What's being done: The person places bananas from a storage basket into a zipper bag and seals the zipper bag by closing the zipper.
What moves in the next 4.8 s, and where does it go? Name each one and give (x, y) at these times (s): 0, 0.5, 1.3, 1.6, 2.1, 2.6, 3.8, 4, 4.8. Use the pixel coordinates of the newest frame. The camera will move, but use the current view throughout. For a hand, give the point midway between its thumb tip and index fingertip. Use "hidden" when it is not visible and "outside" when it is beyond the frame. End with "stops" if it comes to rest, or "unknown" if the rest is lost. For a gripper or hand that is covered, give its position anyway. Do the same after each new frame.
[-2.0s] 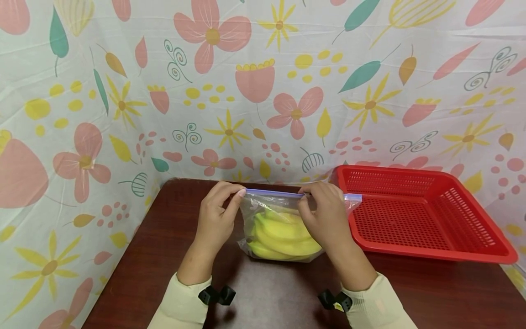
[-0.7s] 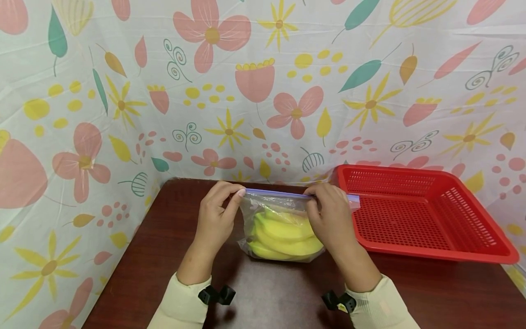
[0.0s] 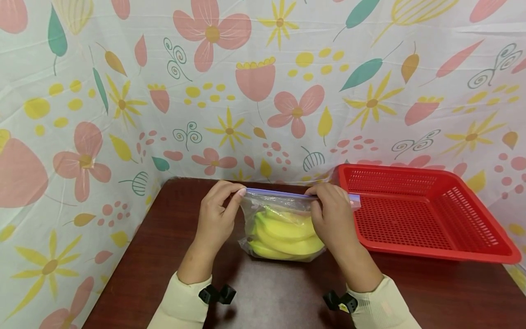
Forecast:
left hand: (254, 191) (254, 191) (253, 191) (253, 191) (252, 190) (253, 191) (263, 195) (264, 196) (273, 207)
right hand: (321, 196) (325, 196) (334, 196) (337, 197) (344, 197) (346, 199) (338, 199) (334, 199) (321, 201)

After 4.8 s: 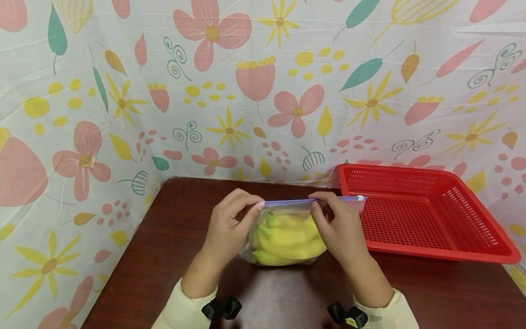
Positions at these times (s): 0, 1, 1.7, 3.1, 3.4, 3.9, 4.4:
clear zipper bag of bananas: (288, 232) (292, 236) (296, 240) (297, 236) (299, 232) (294, 225) (286, 221)
left hand: (273, 206) (276, 210) (284, 208) (292, 218) (286, 214) (274, 209) (262, 202)
right hand: (321, 201) (321, 198) (318, 200) (325, 198) (329, 192) (329, 195) (328, 197)

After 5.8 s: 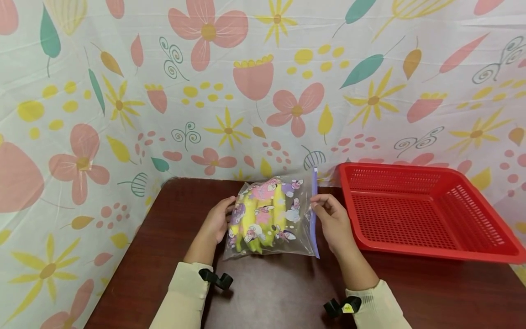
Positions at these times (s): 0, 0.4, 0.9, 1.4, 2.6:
clear zipper bag of bananas: (273, 217) (278, 216) (282, 222) (281, 223) hidden
left hand: (245, 198) (250, 199) (258, 200) (261, 201) unknown
right hand: (322, 201) (327, 205) (325, 217) (309, 215) unknown

